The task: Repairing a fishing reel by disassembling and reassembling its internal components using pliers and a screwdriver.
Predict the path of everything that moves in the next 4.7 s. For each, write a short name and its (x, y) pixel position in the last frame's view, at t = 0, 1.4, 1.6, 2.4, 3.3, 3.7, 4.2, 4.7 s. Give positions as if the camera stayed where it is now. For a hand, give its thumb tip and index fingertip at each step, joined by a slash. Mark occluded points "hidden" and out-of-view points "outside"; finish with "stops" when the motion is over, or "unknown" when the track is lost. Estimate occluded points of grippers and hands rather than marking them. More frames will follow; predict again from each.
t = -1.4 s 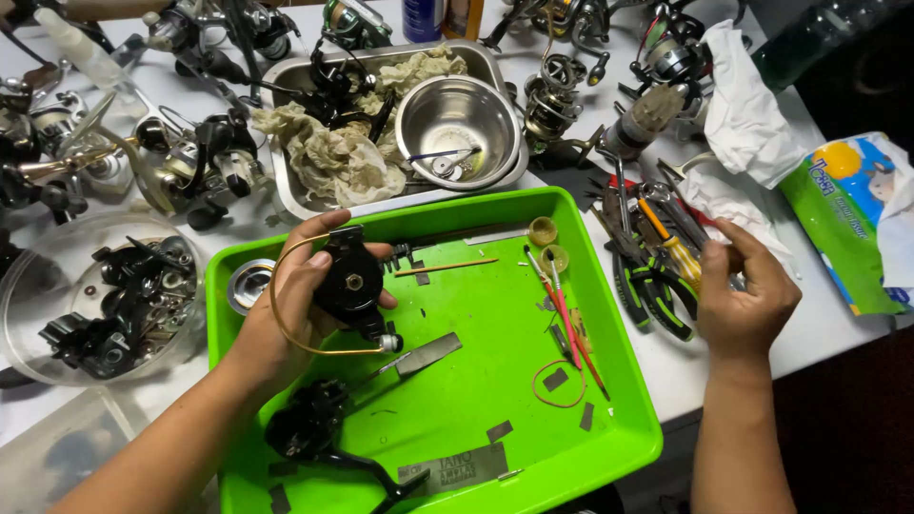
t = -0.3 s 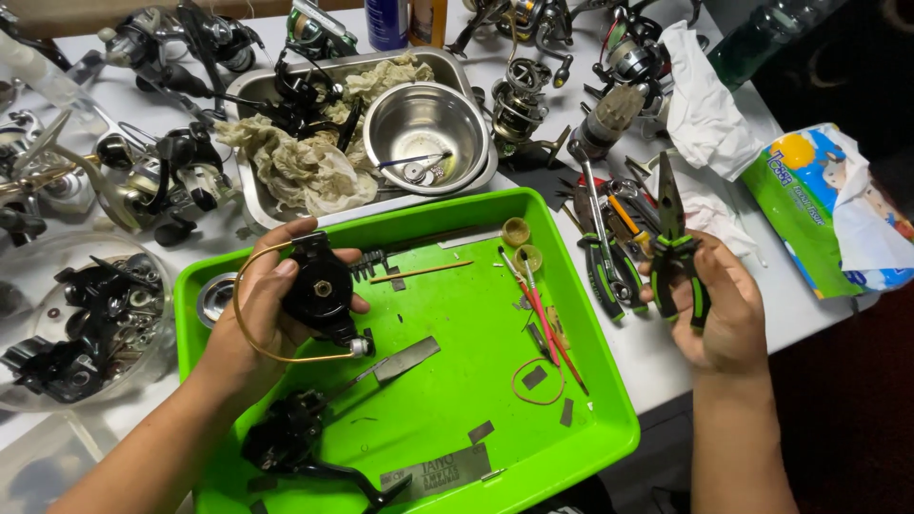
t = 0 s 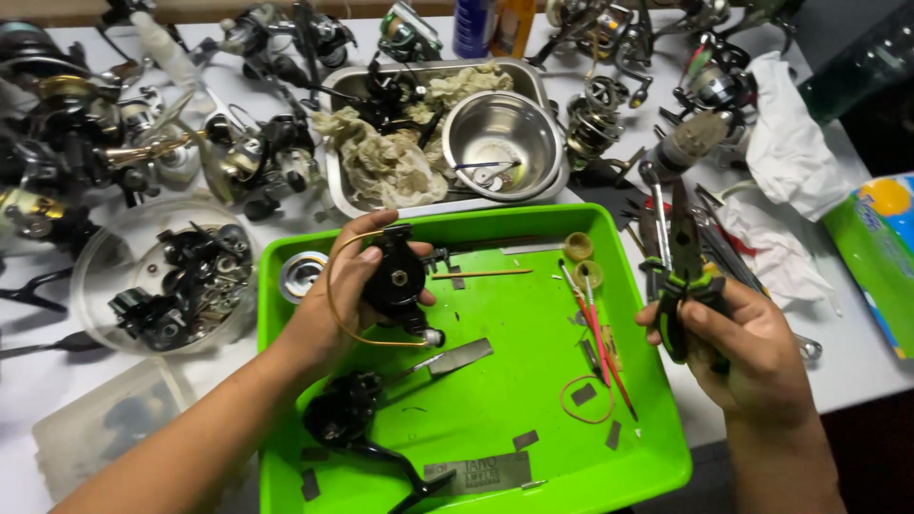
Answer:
black reel rotor with gold bail wire: (394, 278) (412, 275) (410, 271) (408, 269) (409, 285) (410, 293) stops
green and black needle-nose pliers: (685, 278) (511, 277) (510, 275) (509, 275) (504, 298) stops
left hand: (375, 250)/(396, 218) (392, 264)/(404, 221) (393, 266)/(402, 219) (384, 261)/(399, 215) (383, 274)/(399, 237) stops
right hand: (689, 311)/(669, 292) (526, 294)/(538, 286) (527, 291)/(538, 285) (536, 288)/(513, 238) (533, 302)/(497, 259) (529, 314)/(495, 268) (541, 320)/(502, 253) (538, 313)/(515, 286)

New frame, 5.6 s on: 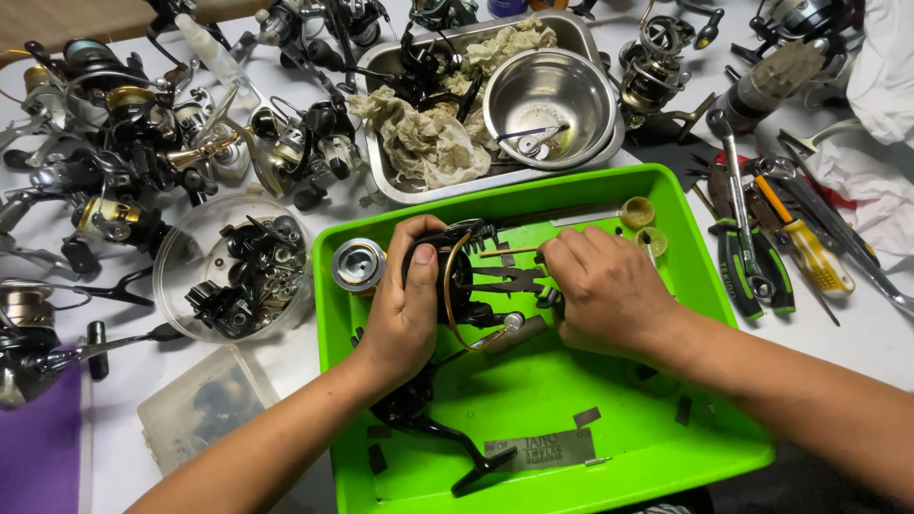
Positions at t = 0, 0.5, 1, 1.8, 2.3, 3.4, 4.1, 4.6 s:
black reel rotor with gold bail wire: (450, 278) (450, 278) (443, 278) (425, 280) (430, 276) (424, 275) stops
green and black needle-nose pliers: (543, 281) (543, 280) (538, 283) (523, 281) (525, 273) (521, 273) stops
left hand: (420, 247)/(444, 223) (418, 244)/(446, 222) (407, 249)/(437, 223) (376, 256)/(412, 226) (381, 252)/(418, 219) (378, 250)/(416, 223) (379, 247)/(418, 223) (376, 253)/(418, 230)
right hand: (582, 298)/(559, 268) (584, 298)/(559, 268) (578, 303)/(552, 270) (554, 289)/(536, 265) (559, 291)/(526, 238) (558, 289)/(531, 254) (559, 292)/(538, 257) (556, 299)/(533, 265)

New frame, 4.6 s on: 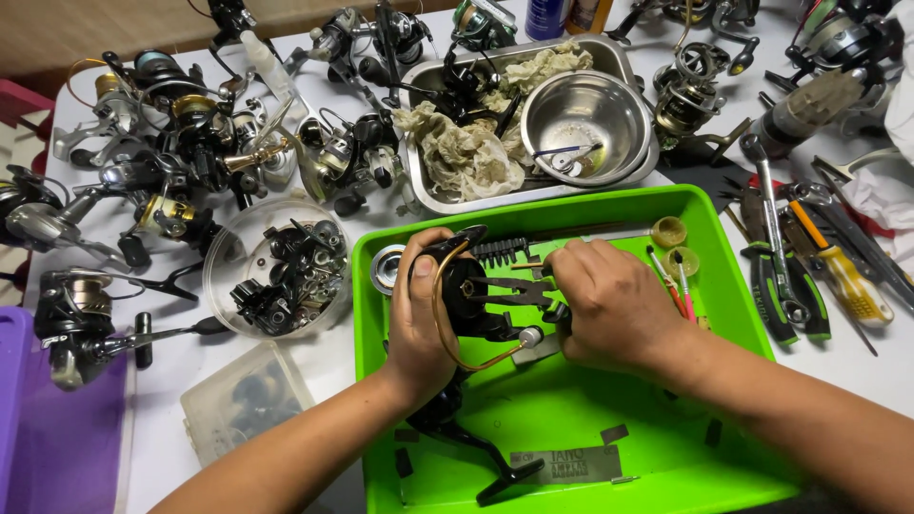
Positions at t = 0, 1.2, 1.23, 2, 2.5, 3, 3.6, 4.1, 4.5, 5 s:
black reel rotor with gold bail wire: (460, 290) (465, 291) (466, 290) (467, 289) (469, 295) (471, 296) (472, 299) (469, 304) (475, 309) (445, 279)
green and black needle-nose pliers: (550, 294) (554, 296) (554, 293) (555, 293) (558, 299) (558, 299) (559, 303) (558, 304) (559, 298) (765, 213)
left hand: (419, 261)/(457, 242) (418, 269)/(461, 243) (419, 268)/(462, 244) (431, 263)/(469, 242) (429, 269)/(465, 244) (425, 277)/(463, 247) (430, 283)/(462, 247) (426, 288)/(461, 252) (435, 295)/(467, 266) (407, 242)/(449, 233)
right hand: (585, 316)/(565, 280) (584, 322)/(561, 273) (583, 321)/(559, 270) (581, 302)/(561, 267) (583, 299)/(569, 279) (583, 302)/(571, 281) (582, 299)/(571, 283) (581, 300)/(569, 286) (578, 297)/(557, 262) (747, 259)/(785, 176)

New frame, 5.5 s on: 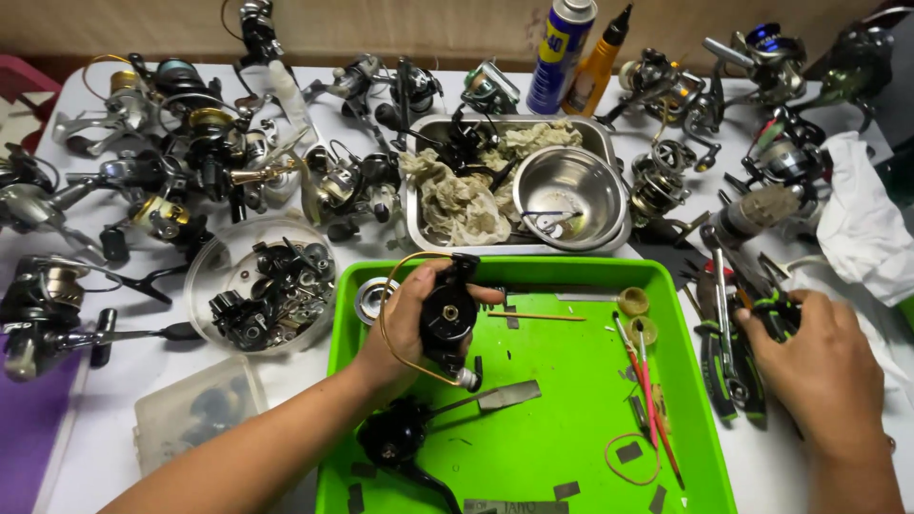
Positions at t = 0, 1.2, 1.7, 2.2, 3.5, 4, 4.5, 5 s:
black reel rotor with gold bail wire: (447, 316) (459, 306) (463, 311) (463, 307) (504, 324) (502, 321) (504, 321) (491, 322)
left hand: (428, 270)/(458, 282) (442, 266)/(467, 264) (442, 270)/(469, 261) (445, 265)/(471, 264) (517, 372)/(508, 279) (517, 365)/(507, 277) (517, 364)/(507, 278) (520, 380)/(496, 264)
right hand: (746, 318)/(793, 305) (720, 502)/(687, 475) outside unknown

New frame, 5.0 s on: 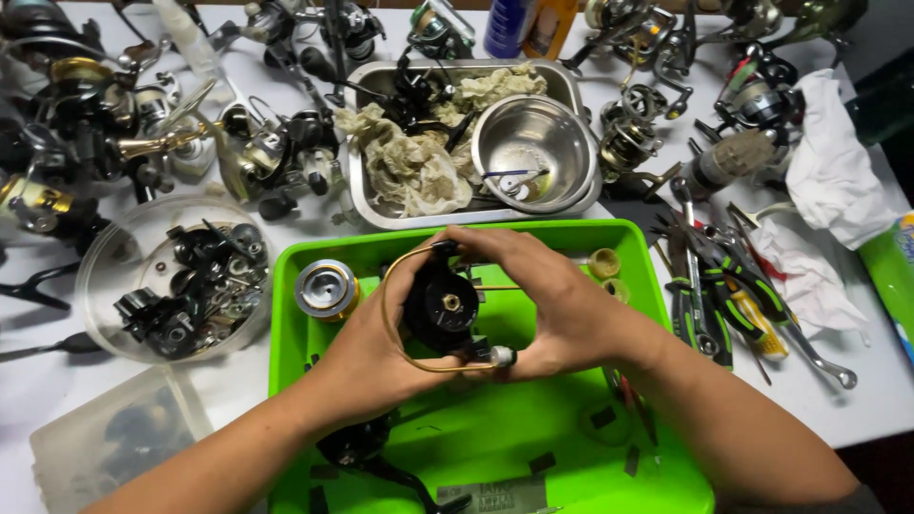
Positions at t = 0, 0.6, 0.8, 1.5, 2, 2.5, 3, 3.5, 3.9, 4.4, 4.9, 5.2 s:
green and black needle-nose pliers: (724, 271) (725, 271) (718, 268) (585, 298) (555, 307) (553, 307) (547, 306) (556, 308) (555, 304) (558, 307) (539, 309) (550, 308)
left hand: (479, 366)/(446, 238) (475, 361)/(438, 251) (471, 359)/(437, 247) (471, 357)/(441, 241) (447, 344)/(443, 236) (458, 346)/(441, 235) (465, 348)/(437, 236) (467, 345)/(433, 232) (471, 349)/(432, 234) (472, 351)/(438, 238) (474, 356)/(443, 242) (478, 360)/(446, 244)
right hand: (476, 375)/(456, 232) (725, 296)/(742, 254) (714, 307)/(740, 259) (576, 329)/(584, 268) (563, 327)/(560, 270) (562, 322)/(564, 277) (563, 320)/(555, 278) (561, 317)/(561, 277) (566, 313)/(559, 270) (564, 315)/(563, 276) (558, 320)/(553, 279) (557, 321)/(557, 279)

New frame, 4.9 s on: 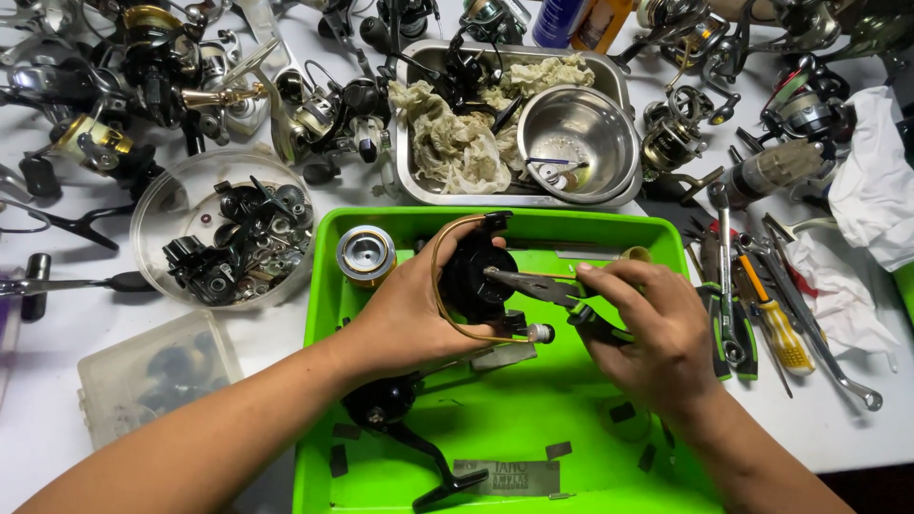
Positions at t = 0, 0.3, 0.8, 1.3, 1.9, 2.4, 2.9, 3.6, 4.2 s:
black reel rotor with gold bail wire: (480, 278) (481, 280) (477, 275) (479, 277) (474, 272) (486, 290) (480, 281) (479, 293) (488, 296)
green and black needle-nose pliers: (576, 298) (587, 299) (590, 297) (577, 296) (738, 264) (767, 285) (754, 282) stops
left hand: (510, 337)/(488, 223) (514, 341)/(489, 226) (509, 334)/(485, 221) (513, 338)/(488, 223) (507, 328)/(470, 221) (505, 337)/(491, 231) (510, 334)/(483, 239) (502, 347)/(499, 257) (514, 358)/(503, 244)
right hand: (592, 312)/(594, 269) (591, 313)/(598, 270) (594, 310)/(597, 265) (595, 314)/(596, 266) (695, 280)/(751, 226) (748, 296)/(791, 272) (733, 293)/(776, 269) stops

